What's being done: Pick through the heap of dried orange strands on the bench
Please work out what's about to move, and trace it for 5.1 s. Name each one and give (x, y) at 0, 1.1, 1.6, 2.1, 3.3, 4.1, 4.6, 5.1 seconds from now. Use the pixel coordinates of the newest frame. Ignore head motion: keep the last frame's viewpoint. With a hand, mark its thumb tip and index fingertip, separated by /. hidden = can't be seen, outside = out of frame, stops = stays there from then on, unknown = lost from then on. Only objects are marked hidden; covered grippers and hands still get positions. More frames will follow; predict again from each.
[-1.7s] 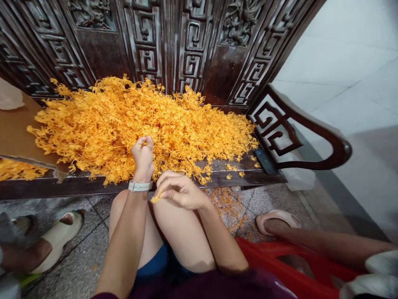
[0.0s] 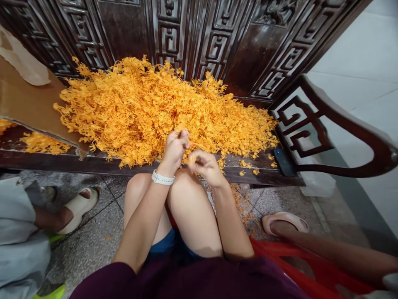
thin orange branched strand: (187, 143) (200, 141) (175, 125) (189, 133) (156, 130) (112, 131) (197, 146) (228, 174)
left hand: (189, 133)/(185, 134) (200, 137)/(201, 138) (181, 123)/(179, 124) (191, 131)/(192, 133) (132, 116)/(143, 121) (73, 123)/(91, 123) (163, 120)/(176, 129) (203, 177)/(224, 157)
right hand: (186, 165)/(187, 166) (203, 143)/(203, 147) (180, 236)/(175, 236) (221, 142)/(211, 141) (234, 148)/(226, 146) (204, 151)/(200, 151) (207, 164)/(200, 139) outside/(379, 222)

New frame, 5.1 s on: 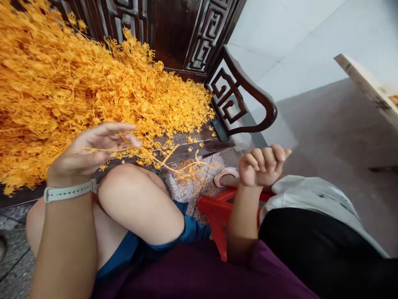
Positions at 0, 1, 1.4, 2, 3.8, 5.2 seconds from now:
orange branched strand with florets: hidden hidden hidden (153, 137) hidden (125, 67)
left hand: (113, 174)/(151, 138) (116, 149)/(119, 137) (121, 144)/(120, 143) (131, 148)/(127, 127) (117, 131)/(117, 127) (119, 74)/(109, 73)
right hand: (281, 147)/(270, 159) (197, 178)/(198, 179) (158, 166)/(162, 166) (153, 137)/(158, 135) unknown

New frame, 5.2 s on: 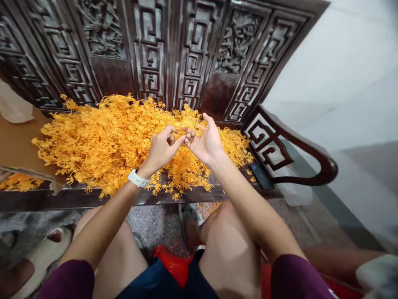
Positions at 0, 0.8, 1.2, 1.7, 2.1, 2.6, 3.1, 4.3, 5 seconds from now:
orange branched strand with florets: (187, 135) (182, 153) (179, 149) (181, 152) (181, 158) (184, 161) (173, 162) hidden (166, 154)
left hand: (183, 138)/(177, 137) (182, 156)/(181, 159) (186, 156)/(182, 150) (185, 153)/(183, 161) (174, 148)/(174, 155) (184, 159)/(183, 164) (169, 150)/(166, 150) unknown

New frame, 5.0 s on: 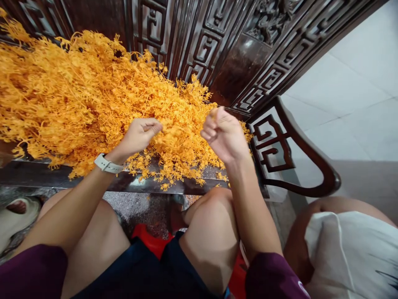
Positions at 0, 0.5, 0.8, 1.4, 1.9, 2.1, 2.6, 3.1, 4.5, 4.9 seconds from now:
orange branched strand with florets: (162, 138) (159, 130) (161, 129) (165, 134) (141, 127) (143, 129) (157, 131) (172, 135) (163, 146) (142, 126)
left hand: (163, 126)/(157, 134) (157, 117)/(148, 130) (161, 119)/(154, 131) (161, 121)/(158, 132) (145, 120)/(136, 117) (144, 107)/(138, 117) (158, 115)/(153, 126) (175, 132)/(173, 134) (163, 142)/(156, 135) (144, 109)/(138, 117)
right hand: (219, 108)/(217, 121) (201, 132)/(197, 131) (218, 110)/(214, 116) (177, 126)/(186, 139) (184, 214)/(186, 209) (180, 182)/(173, 183) (252, 100)/(219, 106) (172, 133)/(178, 134) (173, 169)/(188, 166) (173, 212)/(183, 209)

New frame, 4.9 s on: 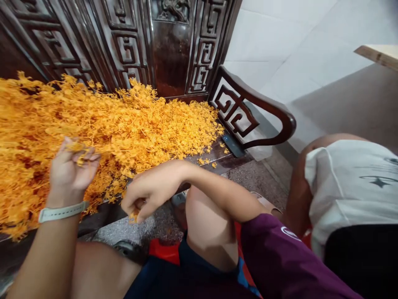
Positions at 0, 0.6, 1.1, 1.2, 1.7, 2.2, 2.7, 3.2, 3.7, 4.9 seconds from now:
orange branched strand with florets: (84, 153) (91, 149) (112, 147) (118, 146) (121, 152) (100, 173) (82, 153) (85, 146) (103, 144) (36, 157)
left hand: (74, 136)/(76, 146) (83, 133)/(85, 139) (109, 140)/(112, 146) (115, 143)/(119, 147) (120, 151)/(125, 151) (101, 164)/(105, 169) (76, 135)/(73, 138) (82, 135)/(79, 132) (103, 143)/(101, 137) (21, 132)/(26, 140)
right hand: (141, 223)/(148, 215) (126, 134)/(124, 129) (121, 126)/(125, 124) (113, 141)/(116, 133) (114, 140)/(124, 139) (95, 156)/(107, 151) (112, 188)/(111, 184) (146, 96)/(139, 114) (100, 146)/(114, 142) (120, 288)/outside

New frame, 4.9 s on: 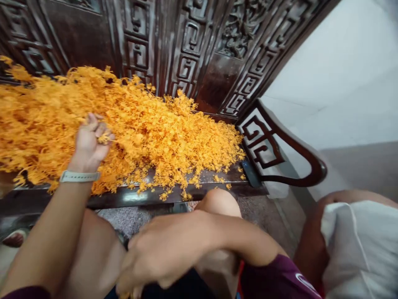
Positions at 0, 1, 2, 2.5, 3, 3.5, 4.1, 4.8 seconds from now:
orange branched strand with florets: (101, 133) (147, 140) (155, 146) (149, 145) (151, 143) (148, 144) (148, 142) (149, 146)
left hand: (100, 111)/(102, 118) (152, 138)/(141, 127) (163, 150)/(160, 138) (157, 144)/(156, 139) (156, 141)/(155, 139) (158, 146)/(155, 143) (156, 143)/(154, 140) (156, 149)/(153, 141)
right hand: (148, 267)/(155, 291) (165, 156)/(165, 154) (161, 153)/(167, 159) (158, 151)/(166, 158) (158, 146)/(160, 152) (156, 148)/(161, 151) (157, 151)/(161, 154) (162, 153)/(164, 154)

